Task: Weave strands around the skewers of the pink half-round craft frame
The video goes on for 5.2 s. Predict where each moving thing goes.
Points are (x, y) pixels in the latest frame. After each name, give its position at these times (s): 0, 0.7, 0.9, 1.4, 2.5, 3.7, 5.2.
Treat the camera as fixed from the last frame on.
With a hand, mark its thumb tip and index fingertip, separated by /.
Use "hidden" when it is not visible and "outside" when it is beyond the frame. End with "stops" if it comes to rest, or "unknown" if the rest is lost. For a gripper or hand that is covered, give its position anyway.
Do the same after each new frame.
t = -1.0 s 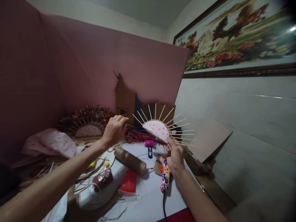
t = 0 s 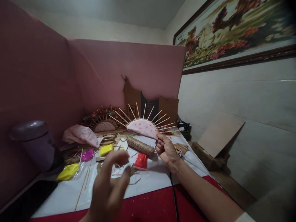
pink half-round craft frame with skewers: (142, 128) (133, 142) (132, 144) (118, 149) (116, 147) (107, 144) (109, 143)
thin jute twine strand: hidden hidden hidden hidden (139, 154) (140, 152) (141, 147)
right hand: (157, 134)/(164, 140) (150, 142)/(155, 149) (148, 144)/(154, 150) (139, 152)/(139, 149) (139, 155)/(138, 157) (148, 154)/(150, 159) (148, 148)/(148, 151)

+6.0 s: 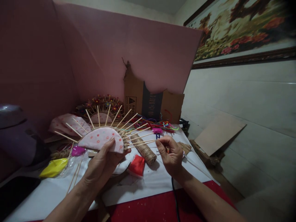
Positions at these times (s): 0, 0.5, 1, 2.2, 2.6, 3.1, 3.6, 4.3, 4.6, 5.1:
pink half-round craft frame with skewers: (102, 139) (98, 138) (105, 142) (105, 143) (107, 143) (107, 142) (107, 141) (122, 151) (115, 146) (108, 141)
thin jute twine strand: (149, 141) (149, 140) (146, 147) (135, 159) (138, 161) (147, 144) (150, 141) (146, 149) (147, 143) (151, 143)
left hand: (116, 141)/(118, 145) (116, 140)/(118, 138) (122, 146)/(122, 143) (120, 145)/(121, 146) (123, 146)/(126, 147) (121, 145)/(122, 144) (120, 144)/(122, 144) (132, 156)/(137, 156) (126, 149)/(130, 145) (122, 145)/(123, 143)
right hand: (158, 143)/(158, 145) (157, 141)/(157, 144) (153, 148)/(152, 148) (144, 169)/(140, 170) (146, 165)/(144, 166) (155, 145)/(155, 145) (156, 140)/(156, 141) (150, 146)/(149, 148) (153, 141)/(155, 145) (159, 141)/(159, 145)

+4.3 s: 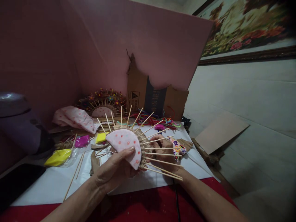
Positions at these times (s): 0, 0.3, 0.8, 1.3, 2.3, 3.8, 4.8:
pink half-round craft frame with skewers: (125, 144) (117, 139) (111, 134) (114, 135) (125, 147) (128, 149) (127, 149)
thin jute twine strand: (148, 143) (150, 138) (153, 138) (153, 138) (146, 145) stops
left hand: (134, 149)/(139, 149) (129, 143)/(133, 139) (125, 138)/(125, 136) (126, 140)/(128, 136) (134, 148)/(137, 148) (140, 150)/(142, 147) (138, 150)/(137, 144)
right hand: (152, 141)/(151, 143) (156, 136)/(157, 140) (162, 136)/(162, 140) (163, 134)/(162, 140) (148, 145)/(147, 148) (149, 145)/(148, 147) (149, 144)/(149, 146)

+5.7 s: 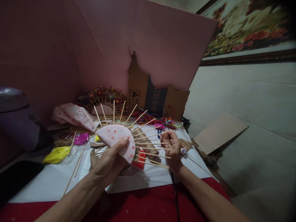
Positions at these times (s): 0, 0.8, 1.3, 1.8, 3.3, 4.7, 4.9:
pink half-round craft frame with skewers: (117, 139) (119, 139) (129, 152) (127, 150) (123, 145) (130, 153) (129, 151)
thin jute twine strand: (154, 138) (153, 136) (148, 143) (148, 143) (152, 137) stops
left hand: (130, 141)/(130, 137) (130, 142)/(130, 137) (139, 156)/(142, 153) (137, 153)/(137, 148) (132, 148)/(131, 143) (139, 159)/(141, 154) (138, 156)/(139, 152)
right hand: (165, 135)/(163, 138) (161, 134)/(162, 135) (148, 143)/(147, 148) (149, 140)/(151, 146) (159, 133)/(162, 139) (155, 137)/(156, 139) (156, 136)/(156, 139)

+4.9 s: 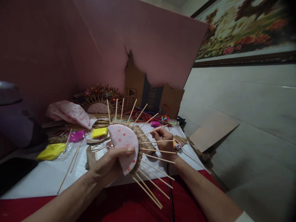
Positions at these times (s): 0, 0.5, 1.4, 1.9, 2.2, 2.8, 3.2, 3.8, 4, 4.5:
pink half-round craft frame with skewers: (125, 145) (118, 139) (116, 138) (117, 139) (117, 139) (119, 141) (119, 142) (128, 150) (130, 152) (123, 145)
left hand: (134, 150)/(135, 146) (128, 144)/(127, 138) (125, 141)/(125, 136) (125, 140)/(124, 135) (126, 141)/(126, 136) (127, 142)/(127, 138) (128, 144)/(129, 140) (137, 154)/(140, 148) (138, 157)/(141, 152) (133, 149)/(134, 144)
right hand: (152, 132)/(152, 135) (155, 132)/(155, 135) (159, 132)/(158, 136) (162, 127)/(161, 132) (162, 127)/(160, 132) (160, 127)/(160, 132) (159, 128)/(159, 132) (153, 132)/(152, 135) (150, 135)/(149, 139) (160, 130)/(159, 133)

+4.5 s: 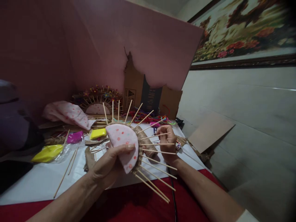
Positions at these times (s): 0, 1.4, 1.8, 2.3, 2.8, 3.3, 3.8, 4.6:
pink half-round craft frame with skewers: (124, 144) (126, 147) (126, 151) (124, 154) (124, 153) (124, 146) (118, 140) (107, 133)
thin jute twine strand: (152, 134) (149, 134) (148, 136) (148, 137) (147, 138) (151, 133) (153, 133) (150, 131)
left hand: (135, 148)/(135, 143) (133, 152)/(135, 147) (132, 145)/(135, 147) (131, 144)/(133, 146) (130, 144)/(130, 145) (132, 146)/(134, 144) (128, 140)/(127, 137) (117, 130)/(115, 128)
right hand: (161, 129)/(159, 133) (154, 130)/(156, 135) (153, 131)/(155, 137) (150, 134)/(151, 139) (148, 137)/(149, 141) (157, 128)/(157, 133) (163, 126)/(163, 131) (166, 125)/(165, 131)

